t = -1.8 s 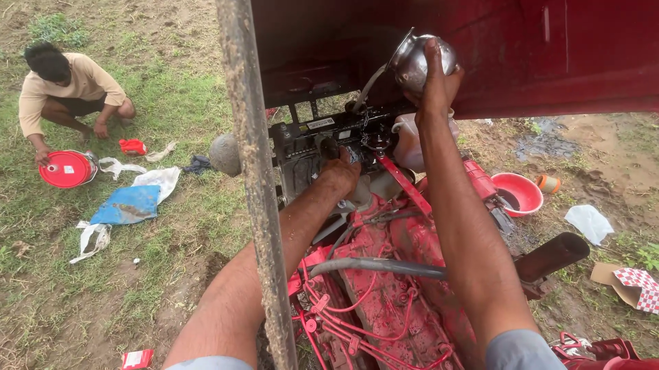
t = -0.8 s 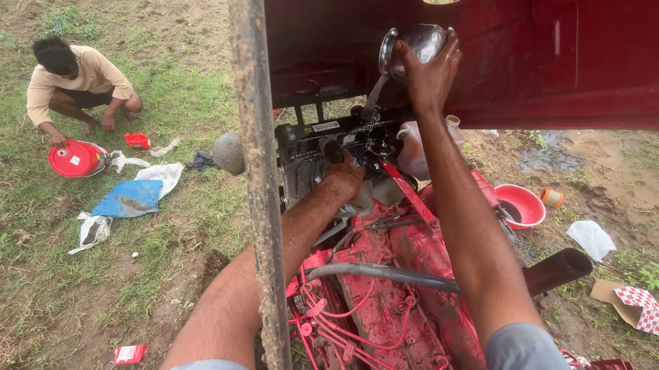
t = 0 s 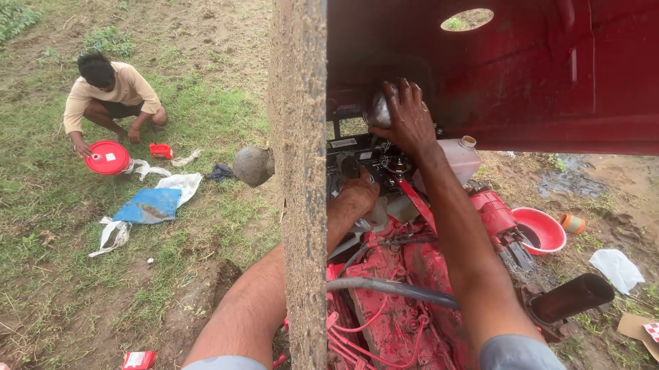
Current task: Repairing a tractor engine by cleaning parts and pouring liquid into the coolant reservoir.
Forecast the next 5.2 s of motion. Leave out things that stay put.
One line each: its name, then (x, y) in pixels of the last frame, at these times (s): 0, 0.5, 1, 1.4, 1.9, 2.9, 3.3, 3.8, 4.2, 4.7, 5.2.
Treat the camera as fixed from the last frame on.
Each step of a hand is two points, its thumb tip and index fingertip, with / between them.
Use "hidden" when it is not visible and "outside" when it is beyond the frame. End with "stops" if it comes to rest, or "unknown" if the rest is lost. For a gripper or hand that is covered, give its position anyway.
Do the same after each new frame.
small round steel pot: (389, 109) (318, 208) (221, 340) outside outside outside outside outside outside outside (281, 351)
pale blue-white cloth rag: hidden hidden outside outside outside outside outside outside outside outside (254, 359)
left hand: (355, 216)/(370, 188) (400, 225)/(412, 191) outside/(186, 365) outside outside outside outside outside outside outside (269, 344)/(270, 322)
right hand: (372, 130)/(391, 79) (444, 149)/(440, 139) (228, 361)/(253, 313) outside outside outside outside outside outside outside outside/(341, 330)

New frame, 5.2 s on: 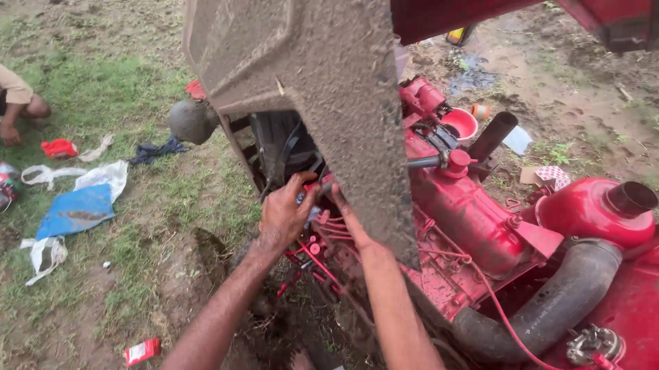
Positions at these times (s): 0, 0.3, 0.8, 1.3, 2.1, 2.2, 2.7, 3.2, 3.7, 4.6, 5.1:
small round steel pot: (328, 190) (403, 84) (387, 28) (384, 15) (398, 19) (396, 16) outside outside outside outside (370, 1)
pale blue-white cloth rag: (308, 208) (316, 173) (325, 131) (332, 101) (297, 98) (295, 90) (335, 102) hidden hidden hidden (299, 103)
left hand: (316, 192)/(311, 177) (334, 121)/(335, 102) (340, 81)/(340, 72) (325, 76)/(327, 54) (342, 82)/(344, 74) (339, 76)/(342, 71) (330, 68)/(332, 55) (318, 67)/(325, 61) (320, 68)/(328, 61) (323, 72)/(329, 66) (324, 74)/(326, 72)
right hand: (402, 182)/(367, 163) (439, 90)/(415, 86) (413, 10)/(404, 17) outside/(394, 10) outside/(407, 14) outside/(408, 12) outside outside outside outside outside

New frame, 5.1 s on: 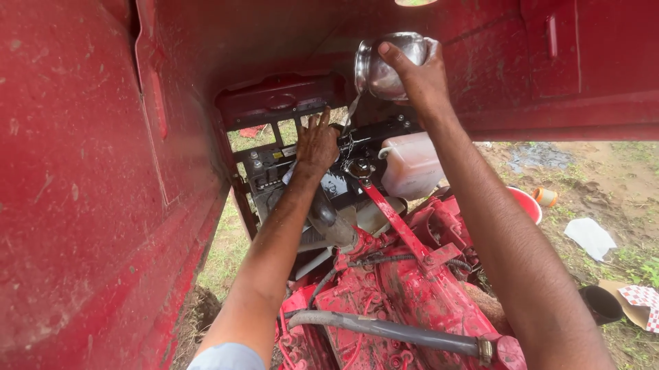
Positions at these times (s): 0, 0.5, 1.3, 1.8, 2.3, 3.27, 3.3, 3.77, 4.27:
small round steel pot: (392, 66) (376, 68) (396, 103) (393, 146) outside outside outside outside outside
pale blue-white cloth rag: (289, 176) (302, 171) (322, 163) (261, 311) outside outside outside outside hidden
left hand: (327, 143)/(332, 139) (328, 132)/(335, 131) (322, 121)/(328, 121) (307, 201)/(310, 179) outside outside outside outside outside
right hand: (383, 45)/(419, 37) (357, 64)/(412, 32) (375, 133)/(406, 59) (394, 150)/(430, 113) outside outside outside outside outside

